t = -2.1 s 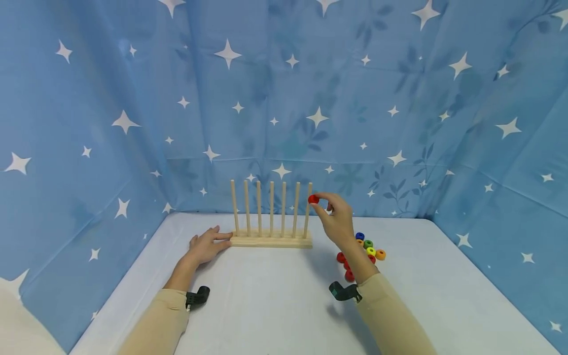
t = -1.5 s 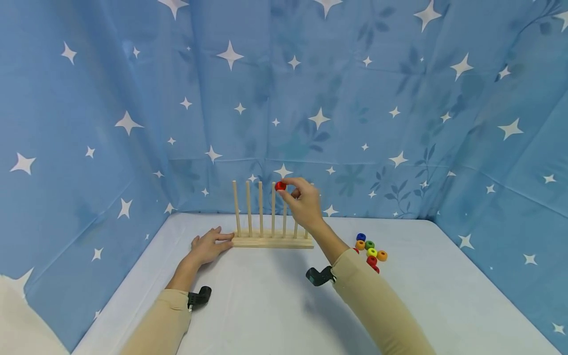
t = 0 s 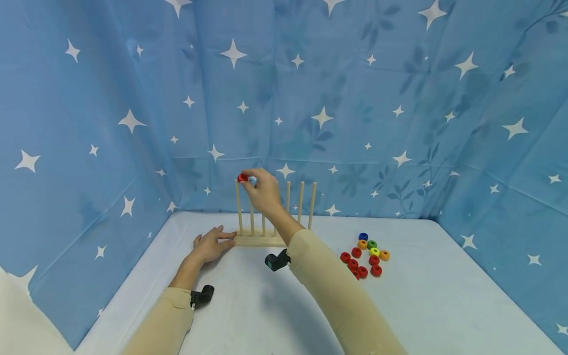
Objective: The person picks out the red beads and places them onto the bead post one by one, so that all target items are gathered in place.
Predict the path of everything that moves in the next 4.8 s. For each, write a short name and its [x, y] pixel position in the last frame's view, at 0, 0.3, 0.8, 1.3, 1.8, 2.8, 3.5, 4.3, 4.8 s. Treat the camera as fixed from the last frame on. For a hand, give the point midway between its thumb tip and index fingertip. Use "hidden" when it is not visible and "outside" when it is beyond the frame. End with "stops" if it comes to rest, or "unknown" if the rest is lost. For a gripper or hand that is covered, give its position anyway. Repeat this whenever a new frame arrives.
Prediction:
red bead: [242, 177] [240, 178] [238, 177] [237, 178] [237, 179] [241, 233] stops
right hand: [244, 177] [241, 176] [239, 177] [238, 177] [237, 178] [240, 179] [247, 183] [273, 196] [291, 212]

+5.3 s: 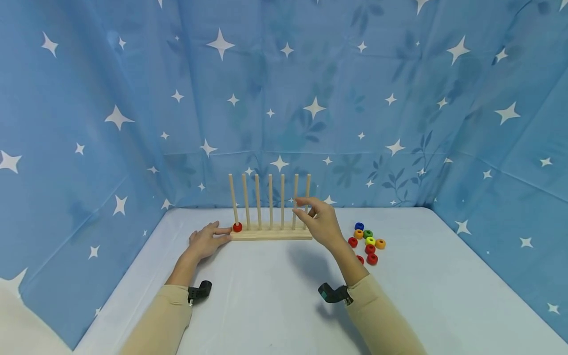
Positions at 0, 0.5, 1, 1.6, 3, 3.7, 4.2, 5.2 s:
right hand: [298, 206] [314, 203] [322, 204] [330, 207] [342, 226] [343, 234] [343, 241] [343, 248]

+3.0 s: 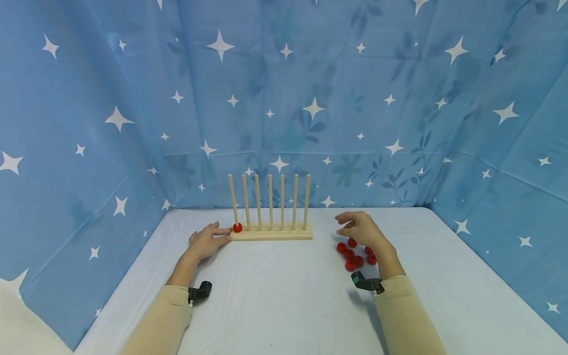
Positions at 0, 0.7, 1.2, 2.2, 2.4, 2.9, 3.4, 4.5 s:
red bead: [342, 248] [342, 248] [342, 248] [340, 248] [338, 247] [336, 247] [334, 246] [328, 224]
right hand: [341, 226] [343, 234] [342, 241] [343, 248] [341, 247] [339, 249] [337, 248] [328, 224]

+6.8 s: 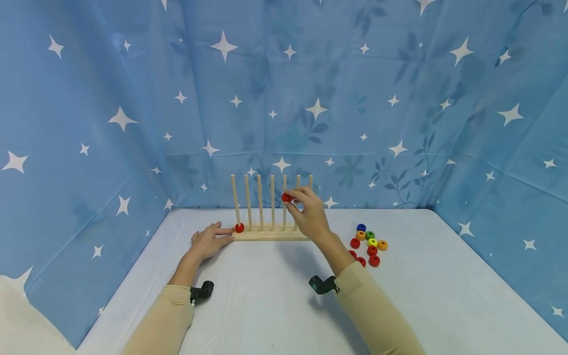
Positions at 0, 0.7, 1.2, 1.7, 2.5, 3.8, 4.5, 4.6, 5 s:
red bead: [287, 197] [269, 191] [259, 187] [254, 184] [245, 180] [234, 174] stops
right hand: [287, 198] [269, 191] [259, 187] [254, 184] [244, 180] [233, 173] stops

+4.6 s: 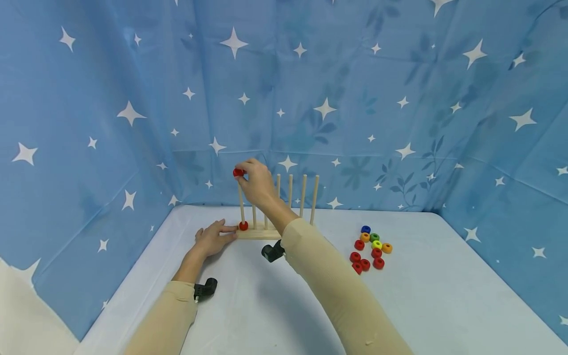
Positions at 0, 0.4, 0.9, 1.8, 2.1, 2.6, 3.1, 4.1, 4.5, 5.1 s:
red bead: [239, 173] [239, 172] [238, 172] [238, 172] [239, 173] [238, 175] [243, 221] stops
right hand: [238, 172] [238, 171] [238, 171] [238, 172] [239, 174] [240, 176] [241, 173] [260, 185] [265, 192] [269, 197]

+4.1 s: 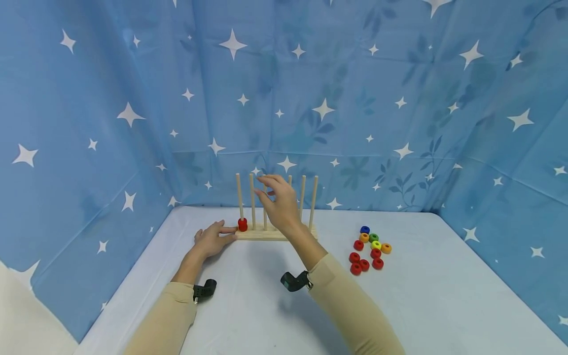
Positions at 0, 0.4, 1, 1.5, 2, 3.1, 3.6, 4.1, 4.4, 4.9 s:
right hand: [259, 185] [264, 192] [268, 197] [274, 199] [287, 198] [312, 194] [321, 195] [332, 200] [338, 203] [344, 211]

